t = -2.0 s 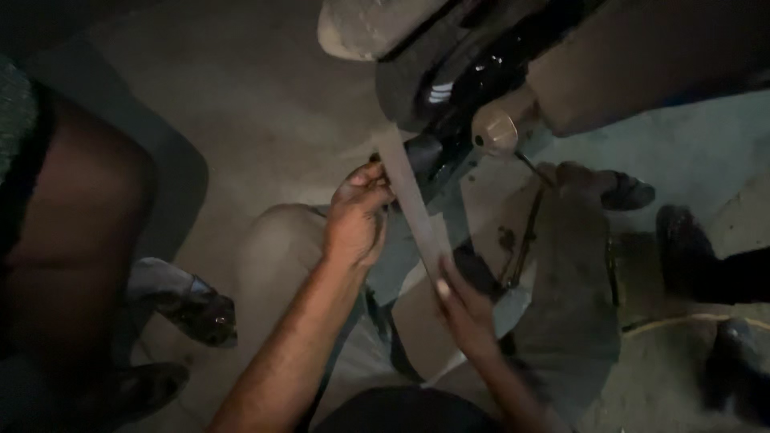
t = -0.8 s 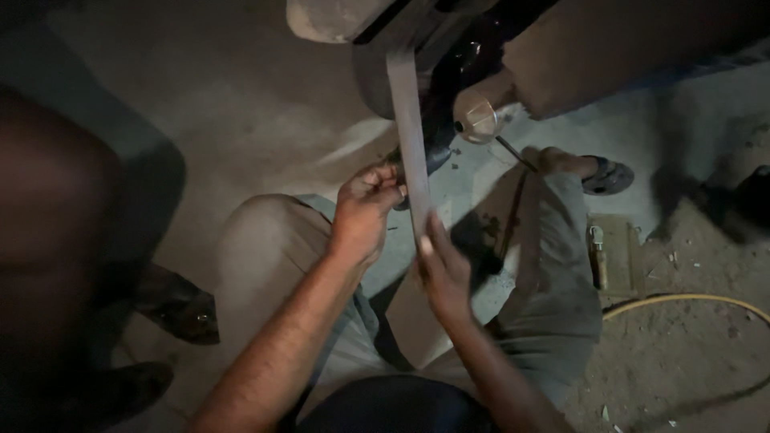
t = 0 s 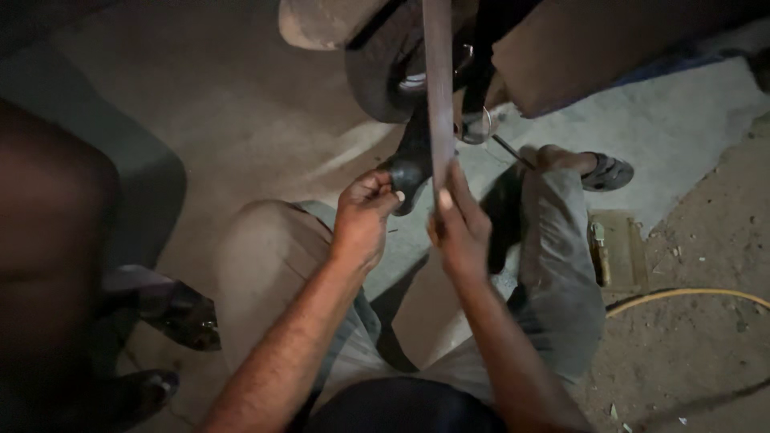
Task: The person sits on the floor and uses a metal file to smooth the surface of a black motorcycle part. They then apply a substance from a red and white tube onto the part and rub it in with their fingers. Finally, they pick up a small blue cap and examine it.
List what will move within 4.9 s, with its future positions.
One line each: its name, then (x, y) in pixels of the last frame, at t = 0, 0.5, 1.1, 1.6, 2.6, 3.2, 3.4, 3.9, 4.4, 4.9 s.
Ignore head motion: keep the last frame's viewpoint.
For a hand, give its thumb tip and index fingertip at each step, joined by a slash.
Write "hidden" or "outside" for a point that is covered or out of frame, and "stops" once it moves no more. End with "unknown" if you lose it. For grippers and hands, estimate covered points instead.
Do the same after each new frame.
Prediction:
long flat metal file: (440, 99) (427, 93) (435, 95) (423, 108) (425, 208) (431, 215) (438, 98) (427, 121) (424, 175) (434, 223)
black rubber inner tube: (411, 156) (409, 159) (411, 152) (440, 148) (430, 140) (433, 139) (413, 151) (406, 152) (405, 148) (424, 134)
right hand: (445, 208)/(454, 179) (434, 204)/(443, 173) (435, 202)/(445, 174) (429, 217)/(439, 189) (440, 270)/(447, 245) (446, 276)/(455, 251) (439, 200)/(448, 172) (433, 224)/(439, 198) (439, 260)/(447, 233) (450, 280)/(457, 253)

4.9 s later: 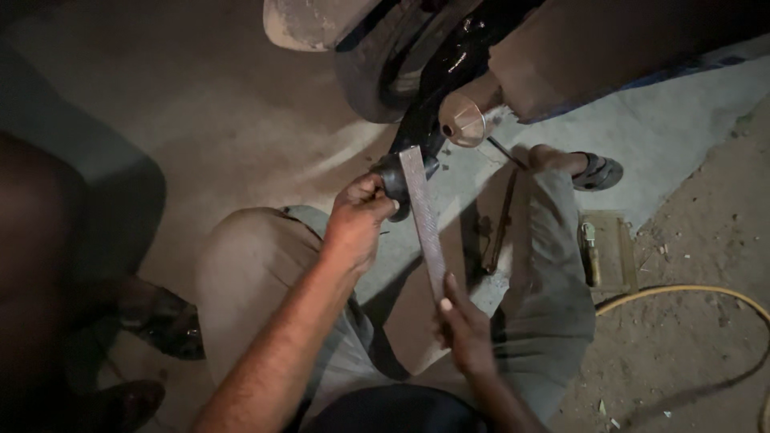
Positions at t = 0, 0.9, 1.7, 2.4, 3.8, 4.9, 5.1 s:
long flat metal file: (426, 229) (424, 102) (429, 214) (423, 213) (459, 102) (420, 137) (431, 110)
black rubber inner tube: (414, 140) (401, 154) (399, 165) (430, 154) (413, 161) (400, 173) (405, 165)
left hand: (394, 204)/(399, 186) (399, 202)/(402, 196) (400, 204)/(401, 187) (405, 207)/(397, 206) (405, 222)/(411, 207) (398, 220)/(407, 201) (401, 218)/(404, 195)
right hand: (444, 286)/(450, 257) (427, 209)/(436, 181) (447, 279)/(456, 248) (441, 281)/(447, 253) (450, 202)/(460, 174) (433, 235)/(438, 211) (442, 212)/(449, 182)

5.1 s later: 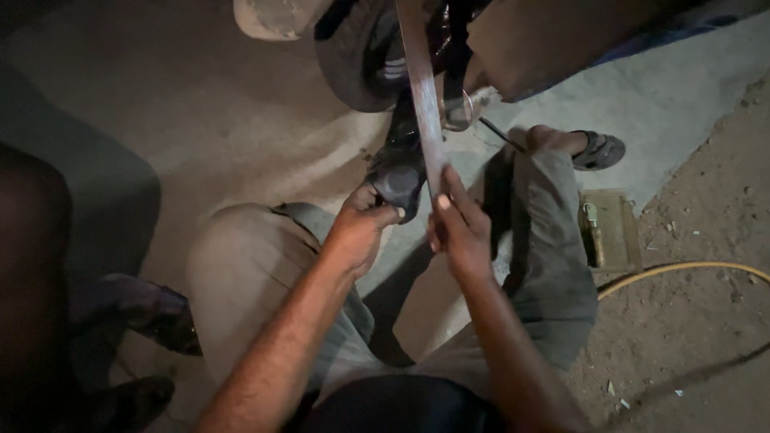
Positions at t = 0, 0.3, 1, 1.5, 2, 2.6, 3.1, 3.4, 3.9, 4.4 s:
long flat metal file: (425, 99) (425, 147) (428, 99) (413, 111) (413, 146) (403, 152) (401, 197) (420, 119) (409, 104) (402, 127)
black rubber inner tube: (401, 156) (391, 155) (398, 154) (393, 161) (389, 162) (421, 148) (408, 140) (394, 155) (392, 159) (388, 167)
left hand: (399, 211)/(401, 187) (397, 206)/(395, 178) (395, 210)/(402, 181) (394, 209)/(402, 179) (392, 205)/(399, 180) (389, 198)/(388, 175) (382, 198)/(382, 178) (386, 193)/(380, 173) (385, 201)/(381, 180) (387, 210)/(395, 180)
right hand: (440, 203)/(447, 172) (446, 237)/(450, 210) (443, 204)/(449, 176) (433, 214)/(436, 187) (432, 243)/(438, 216) (425, 247)/(429, 219) (426, 277)/(431, 246) (436, 228)/(443, 199) (426, 211)/(432, 182) (428, 230)/(430, 203)

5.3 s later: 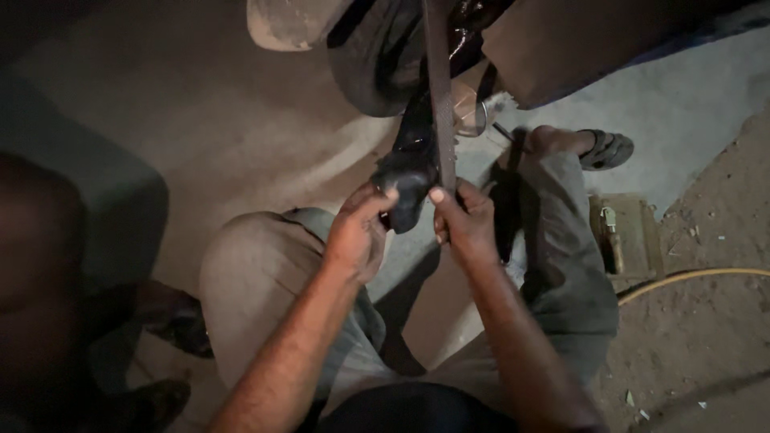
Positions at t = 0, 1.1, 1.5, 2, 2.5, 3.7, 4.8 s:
long flat metal file: (440, 99) (476, 102) (473, 103) (456, 198) (438, 107) (440, 107) (422, 96)
left hand: (386, 197)/(398, 183) (374, 173)/(401, 176) (376, 174)/(400, 177) (394, 214)/(393, 177) (403, 219)/(412, 186) (398, 208)/(402, 184) (406, 205)/(407, 180)
right hand: (434, 188)/(431, 189) (429, 199)/(436, 206) (428, 200)/(434, 206) (482, 277)/(482, 258) (453, 220)/(461, 188) (454, 220)/(462, 188) (437, 208)/(444, 178)

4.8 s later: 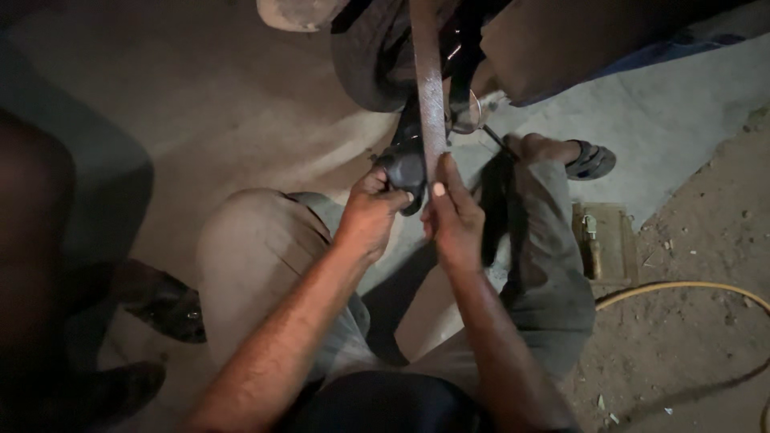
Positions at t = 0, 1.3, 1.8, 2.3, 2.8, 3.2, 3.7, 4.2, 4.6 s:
long flat metal file: (430, 94) (434, 157) (441, 94) (425, 90) (419, 123) (433, 234) (435, 201) (443, 116) (431, 117)
black rubber inner tube: (405, 150) (403, 150) (408, 147) (403, 149) (401, 157) (416, 138) (403, 153) (413, 156) (412, 152)
left hand: (409, 197)/(411, 173) (404, 195)/(413, 163) (409, 194)/(416, 167) (407, 197)/(415, 182) (408, 197)/(416, 184) (401, 195)/(394, 193) (406, 198)/(415, 165) (408, 203)/(416, 176) (416, 207)/(427, 191)
right hand: (437, 202)/(446, 175) (454, 243)/(459, 217) (445, 200)/(455, 172) (435, 191)/(442, 164) (429, 230)/(436, 204) (452, 288)/(457, 262) (453, 264)/(459, 237) (456, 218)/(462, 190) (440, 224)/(445, 198)

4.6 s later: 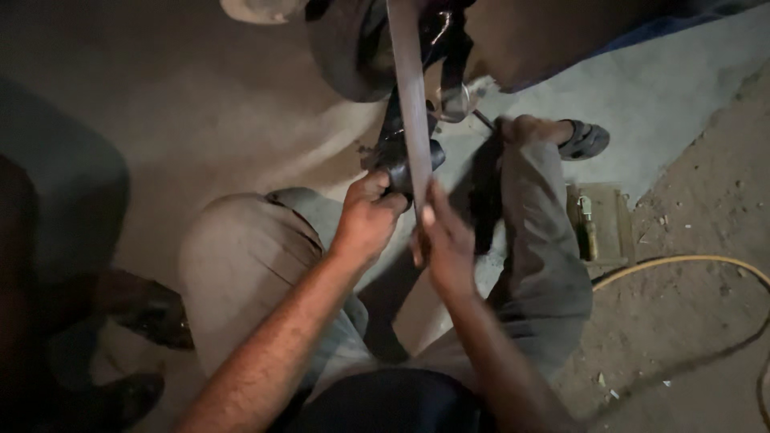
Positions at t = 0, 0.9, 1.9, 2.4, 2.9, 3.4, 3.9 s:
long flat metal file: (413, 106) (491, 180) (434, 265) stops
black rubber inner tube: (395, 144) (403, 149) (434, 175) (448, 175) (427, 170) (405, 153) (395, 147)
red and white glue tube: hidden hidden hidden (552, 225) (604, 197) (412, 228) (413, 222)
left hand: (401, 201)/(412, 184) (389, 205)/(395, 175) (410, 218)/(416, 199) (415, 201)/(431, 188) (395, 197)/(408, 192) (387, 197)/(400, 178) (390, 206)/(393, 173)
right hand: (428, 218)/(432, 189) (450, 222)/(453, 222) (543, 202)/(543, 199) (545, 236)/(558, 245) (599, 227)/(601, 228) (450, 248)/(453, 213) (462, 215)/(470, 226)

